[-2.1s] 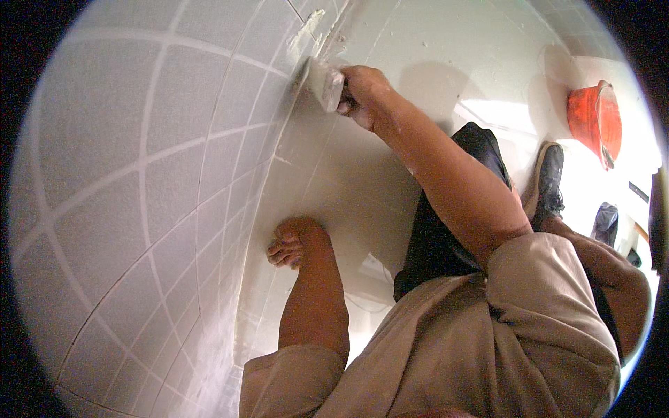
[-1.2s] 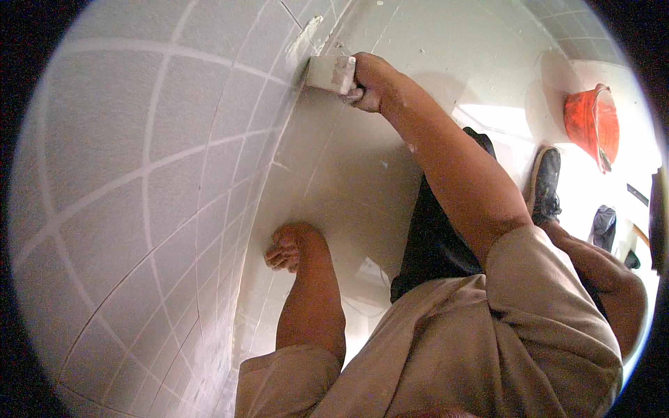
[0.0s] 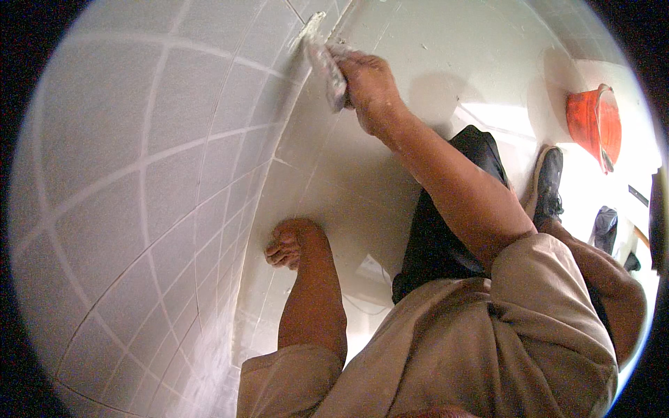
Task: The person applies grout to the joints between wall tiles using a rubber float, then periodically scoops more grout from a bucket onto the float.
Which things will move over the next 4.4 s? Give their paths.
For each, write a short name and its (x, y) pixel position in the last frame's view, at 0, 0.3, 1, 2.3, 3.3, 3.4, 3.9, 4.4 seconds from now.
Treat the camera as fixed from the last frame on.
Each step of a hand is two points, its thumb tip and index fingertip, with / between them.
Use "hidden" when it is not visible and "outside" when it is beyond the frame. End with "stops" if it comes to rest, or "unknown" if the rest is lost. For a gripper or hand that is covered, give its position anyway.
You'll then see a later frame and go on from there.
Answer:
grout-covered rubber float: (327, 75) (331, 62) (330, 28) (318, 13) hidden hidden hidden (334, 49)
left hand: (278, 234)/(274, 246) (281, 235)/(278, 246) (283, 227)/(287, 238) (296, 254)/(278, 254) (303, 239)/(287, 243) (300, 249)/(284, 246) (303, 250)/(289, 247) (290, 223)/(279, 239)
right hand: (334, 58)/(324, 64) (338, 48)/(323, 53) (336, 26)/(326, 44) outside unknown

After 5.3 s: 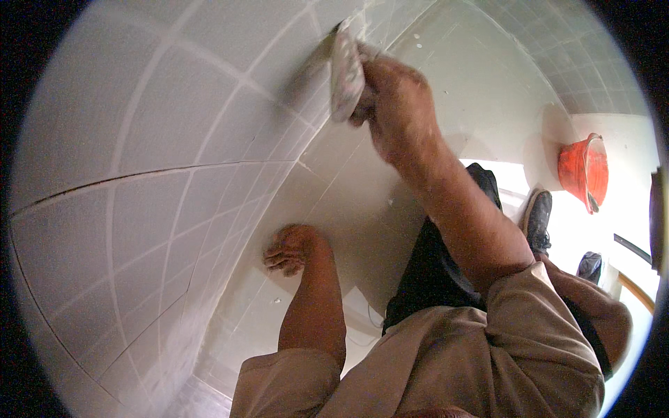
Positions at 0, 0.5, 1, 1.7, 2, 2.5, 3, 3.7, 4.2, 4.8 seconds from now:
grout-covered rubber float: (346, 73) (333, 119) (326, 111) (310, 155) (225, 203) (265, 193) (232, 200) (262, 181) (201, 261) (220, 227)
left hand: (287, 261)/(271, 266) (289, 271)/(271, 263) (284, 262)/(271, 262) (280, 255)/(263, 258) (295, 246)/(271, 244) (291, 251)/(265, 249) unknown
right hand: (347, 90)/(335, 80) (334, 117)/(315, 128) (343, 91)/(333, 99) (302, 150)/(290, 162) (258, 191)/(253, 189) (271, 186)/(263, 204) (249, 201)/(241, 203) (279, 179)/(272, 154) (213, 245)/(202, 218) (246, 222)/(225, 219)

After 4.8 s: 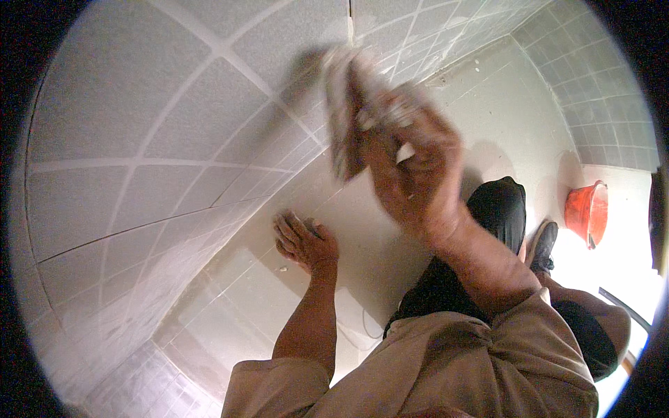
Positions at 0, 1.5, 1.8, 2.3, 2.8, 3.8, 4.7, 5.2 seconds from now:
grout-covered rubber float: (343, 113) (368, 141) (354, 153) (339, 151) (346, 130) (377, 131) (333, 129) (372, 149)
right hand: (373, 118)/(358, 105) (371, 140)/(357, 138) (353, 154)/(342, 154) (359, 144)/(348, 141) (358, 138)/(347, 129) (390, 127)/(373, 121) (348, 137)/(337, 129) (376, 145)/(363, 144)

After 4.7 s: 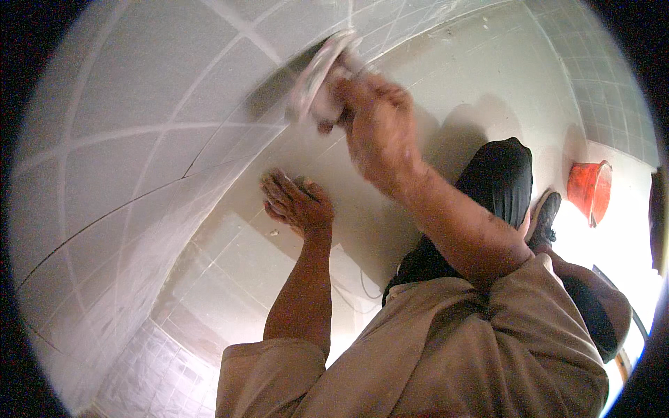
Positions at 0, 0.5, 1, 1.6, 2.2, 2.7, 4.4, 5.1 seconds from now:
grout-covered rubber float: (321, 78) (366, 102) (385, 66) hidden hidden hidden hidden hidden
right hand: (340, 86)/(326, 78) (371, 98)/(356, 97) (391, 56)/(378, 52) unknown

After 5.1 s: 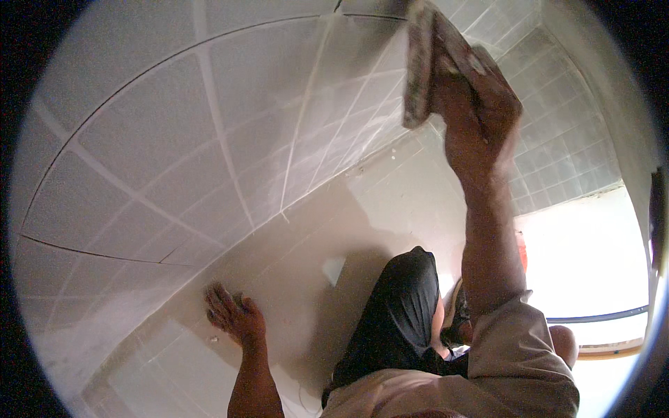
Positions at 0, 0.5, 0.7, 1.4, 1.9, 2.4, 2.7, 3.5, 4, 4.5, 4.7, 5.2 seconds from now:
grout-covered rubber float: (419, 66) (375, 105) (401, 68) (369, 98) (350, 79) (435, 87) (314, 185) (372, 169) (364, 170) (400, 139) (409, 122) outside
right hand: (419, 78)/(416, 68) (406, 91)/(399, 78) (423, 80)/(425, 79) (408, 97)/(400, 96) (382, 90)/(371, 89) (441, 70)/(440, 45) (334, 181)/(326, 167) (381, 157)/(368, 156) (370, 162)/(363, 157) (409, 134)/(396, 129) (427, 120)/(409, 114) (558, 16)/outside

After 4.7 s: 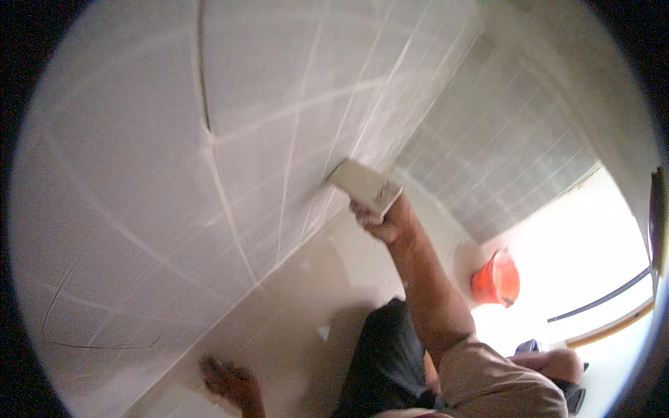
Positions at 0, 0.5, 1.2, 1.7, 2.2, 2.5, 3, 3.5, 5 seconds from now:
grout-covered rubber float: (365, 186) (421, 37) outside (371, 1) (350, 29) (302, 49) (384, 61) outside (291, 133)
right hand: (382, 179)/(363, 178) (463, 39)/(436, 9) outside outside (381, 37)/(361, 31) (346, 44)/(330, 26) (388, 57)/(367, 40) outside (342, 138)/(270, 114)

